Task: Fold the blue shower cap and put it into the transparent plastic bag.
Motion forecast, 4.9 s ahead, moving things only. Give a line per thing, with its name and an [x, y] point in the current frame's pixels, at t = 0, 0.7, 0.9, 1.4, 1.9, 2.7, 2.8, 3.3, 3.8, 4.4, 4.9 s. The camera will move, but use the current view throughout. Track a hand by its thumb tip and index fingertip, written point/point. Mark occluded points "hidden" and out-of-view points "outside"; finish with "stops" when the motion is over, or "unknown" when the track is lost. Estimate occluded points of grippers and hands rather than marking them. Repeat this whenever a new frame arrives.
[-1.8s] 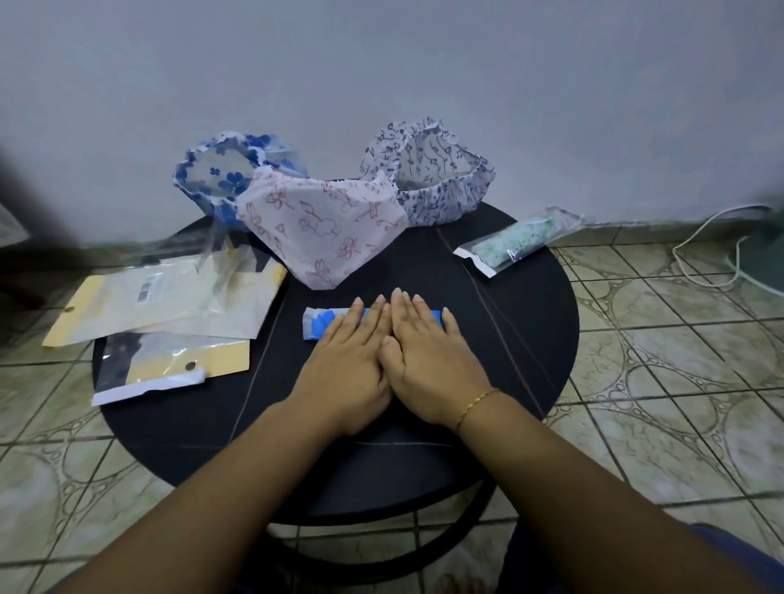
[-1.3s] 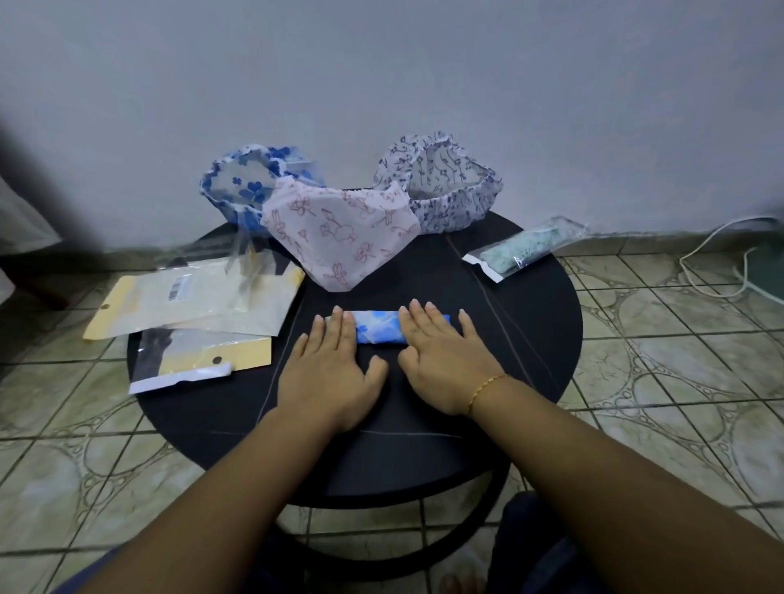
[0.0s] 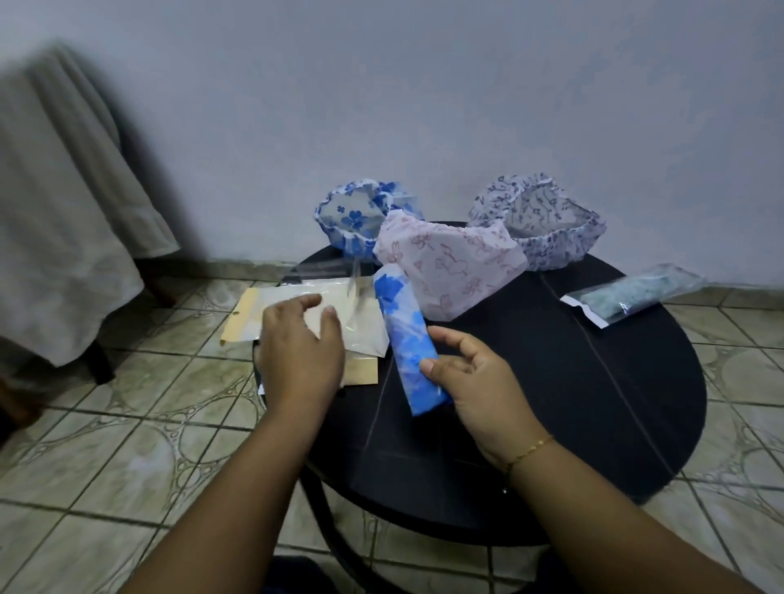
folded blue shower cap: [409, 339] [414, 340] [439, 340] [570, 349] [646, 387] [668, 442] [671, 446] [643, 445] [603, 412] [590, 374] [579, 367]
transparent plastic bag with white header: hidden [295, 310] [302, 293] [456, 436] [506, 412] [507, 364] [512, 367] [545, 364] [549, 366] [579, 375] [567, 373]
left hand: [328, 304]/[316, 294] [273, 298]/[236, 282] [276, 289]/[241, 267] [443, 397]/[452, 376] [619, 441]/[542, 400] [540, 435]/[535, 406] [553, 425]/[550, 400] [566, 426]/[559, 364] [559, 445]/[561, 383] [585, 451]/[582, 404] [581, 440]/[585, 404]
right hand: [418, 359]/[422, 328] [426, 359]/[428, 327] [452, 359]/[455, 328] [576, 363]/[582, 334] [652, 394]/[655, 372] [704, 443]/[673, 435] [706, 447]/[675, 438] [661, 436]/[633, 429] [637, 434]/[604, 406] [605, 419]/[594, 398] [606, 403]/[591, 378]

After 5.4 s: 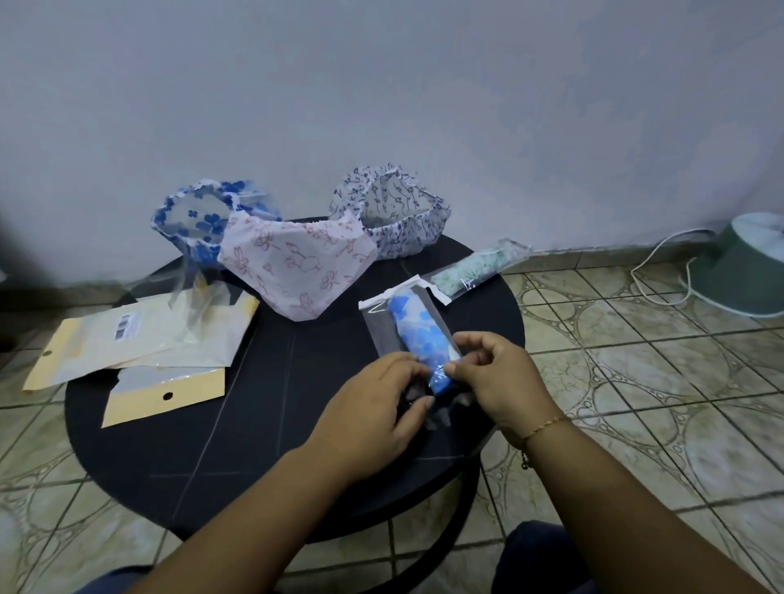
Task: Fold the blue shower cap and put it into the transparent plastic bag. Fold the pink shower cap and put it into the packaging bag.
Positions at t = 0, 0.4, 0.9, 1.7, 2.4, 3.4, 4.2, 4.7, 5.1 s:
folded blue shower cap: [424, 339] [467, 327] [473, 296] [481, 300] stops
transparent plastic bag with white header: [416, 343] [461, 335] [468, 303] [485, 309] stops
pink patterned shower cap: [298, 262] [298, 262] [298, 262] [328, 284] [366, 353] [385, 384] [377, 388] [356, 380] [367, 391]
left hand: [431, 400]/[432, 372] [440, 371]/[435, 336] [439, 356]/[441, 336] [338, 347]/[351, 334] [275, 323]/[297, 342] [233, 321]/[259, 359] [253, 381]/[242, 374] [299, 377]/[278, 356] [315, 472]/[305, 352]
right hand: [441, 365]/[448, 340] [517, 320]/[497, 313] [468, 315]/[458, 298] [389, 292]/[373, 313] [437, 355]/[423, 352] [496, 340]/[476, 374] [486, 338]/[474, 370] [460, 333]/[444, 371] [446, 353]/[438, 377]

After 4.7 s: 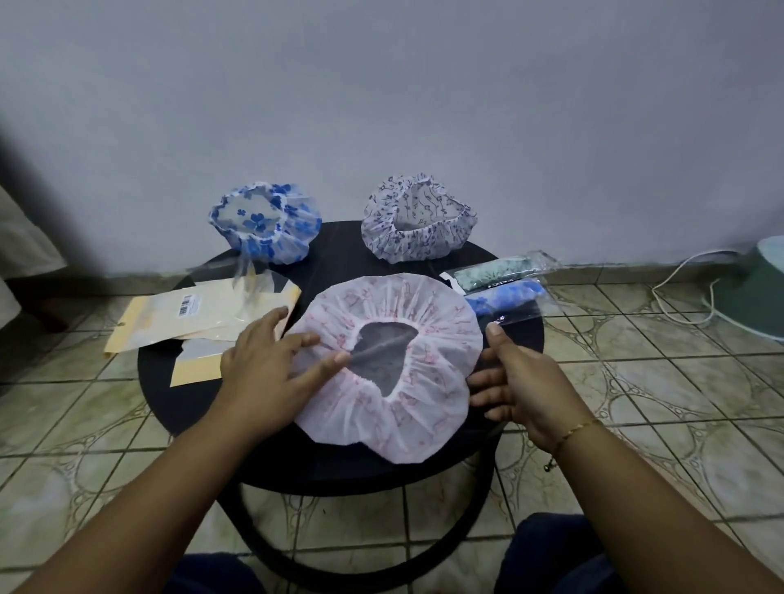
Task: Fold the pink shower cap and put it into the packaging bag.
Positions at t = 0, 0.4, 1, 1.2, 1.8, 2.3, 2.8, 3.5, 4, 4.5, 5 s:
pink patterned shower cap: [387, 364] [396, 374] [398, 384] [395, 393] [404, 382] [386, 367] [401, 363] [403, 377] [409, 391] [400, 387] [414, 390]
left hand: [346, 349]/[322, 335] [360, 425]/[346, 333] [358, 438]/[335, 365] [328, 336]/[292, 375] [299, 394]/[325, 360] [325, 418]/[303, 362] [309, 351]/[295, 371] [321, 400]/[308, 386] [342, 461]/[340, 366] [268, 415]/[314, 370] [273, 438]/[313, 401]
right hand: [487, 321]/[470, 356] [472, 340]/[464, 361] [493, 326]/[489, 374] [477, 343]/[484, 381] [507, 325]/[508, 365] [495, 334]/[488, 360] [478, 382]/[496, 350] [499, 395]/[499, 347] [506, 434]/[522, 385] [552, 408]/[535, 342] [516, 425]/[487, 377]

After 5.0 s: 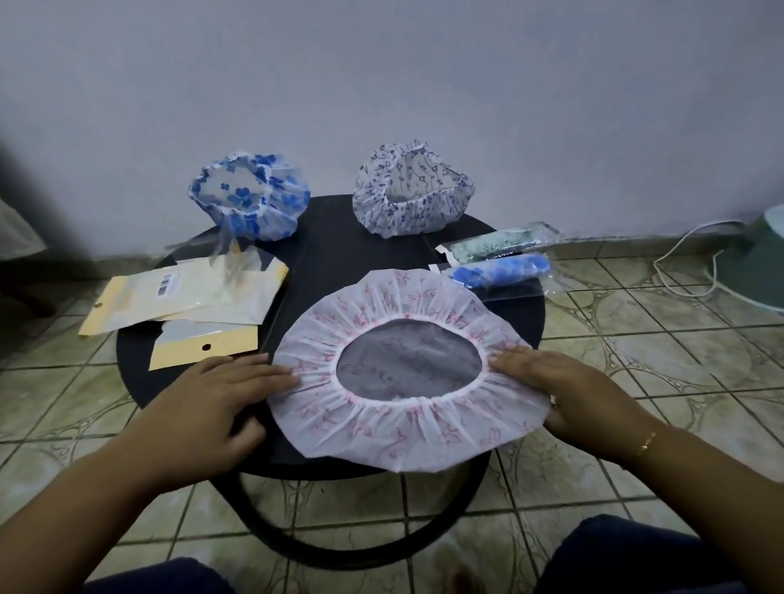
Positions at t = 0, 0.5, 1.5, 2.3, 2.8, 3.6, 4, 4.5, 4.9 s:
pink patterned shower cap: [408, 369] [397, 338] [403, 337] [404, 351] [355, 376] [339, 364] [344, 330] [337, 317] [339, 312]
left hand: [259, 422]/[302, 382] [278, 375]/[270, 399] [376, 340]/[380, 329] [393, 377]/[381, 318] [324, 358]/[337, 338] [340, 415]/[310, 324] [359, 369]/[318, 300] [365, 393]/[357, 381] [372, 390]/[362, 392]
right hand: [515, 403]/[485, 354] [506, 324]/[504, 351] [440, 322]/[436, 294] [423, 347]/[451, 305] [398, 349]/[410, 313] [343, 299]/[351, 280] [348, 296]/[347, 261] [403, 412]/[369, 388] [373, 394]/[371, 387]

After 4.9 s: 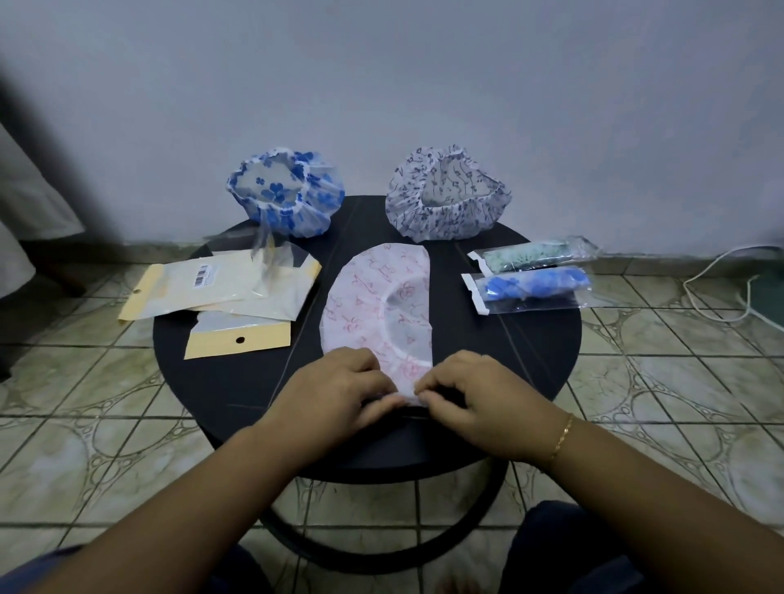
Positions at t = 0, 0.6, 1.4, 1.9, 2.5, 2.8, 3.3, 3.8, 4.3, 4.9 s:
pink patterned shower cap: [379, 315] [382, 311] [378, 307] [379, 303] [379, 301] [377, 297] [380, 305] [387, 314] [387, 315] [393, 318]
left hand: [409, 397]/[395, 397] [404, 377]/[385, 364] [402, 383]/[397, 383] [397, 353]/[400, 342] [391, 342]/[375, 342] [385, 347]/[381, 344] [379, 373]/[378, 346] [379, 336]/[370, 337] [386, 349]/[373, 346] [384, 342]/[364, 345]
right hand: [410, 401]/[406, 393] [415, 368]/[427, 355] [418, 400]/[422, 384] [426, 345]/[419, 351] [427, 334]/[409, 337] [436, 358]/[417, 350] [432, 347]/[416, 327] [421, 338]/[429, 329] [429, 347]/[408, 334] [428, 346]/[430, 333]

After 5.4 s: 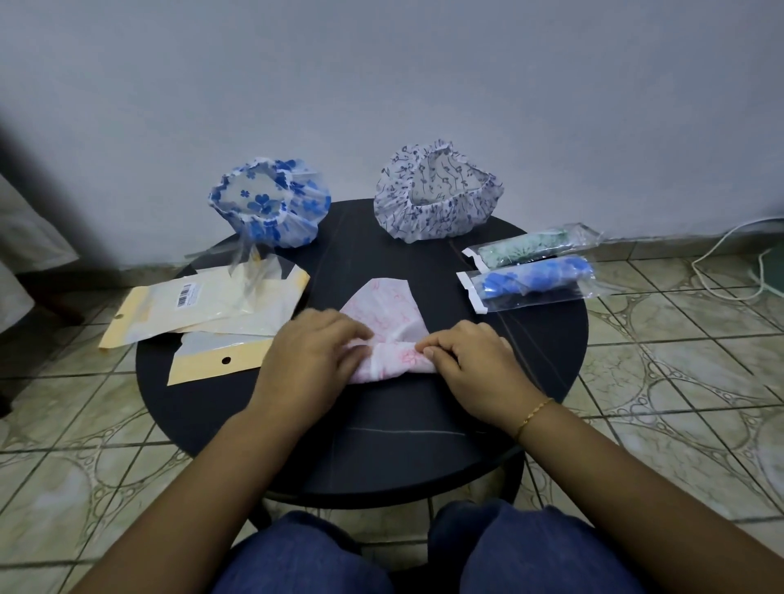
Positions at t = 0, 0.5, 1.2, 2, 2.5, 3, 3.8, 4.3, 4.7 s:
pink patterned shower cap: [385, 333] [385, 332] [388, 341] [396, 334] [383, 343] [375, 339] [380, 342] [389, 348] [401, 337]
left hand: [366, 350]/[366, 337] [386, 376]/[375, 346] [360, 341]/[367, 335] [380, 340]/[388, 307] [384, 344]/[382, 301] [358, 357]/[345, 312] [373, 336]/[332, 301] [376, 341]/[358, 303] [397, 330]/[380, 347]
right hand: [425, 341]/[409, 340] [418, 364]/[400, 338] [402, 330]/[414, 333] [428, 312]/[429, 319] [395, 361]/[382, 305] [401, 361]/[394, 318] [411, 385]/[410, 334] [409, 371]/[415, 360] [403, 341]/[411, 357]

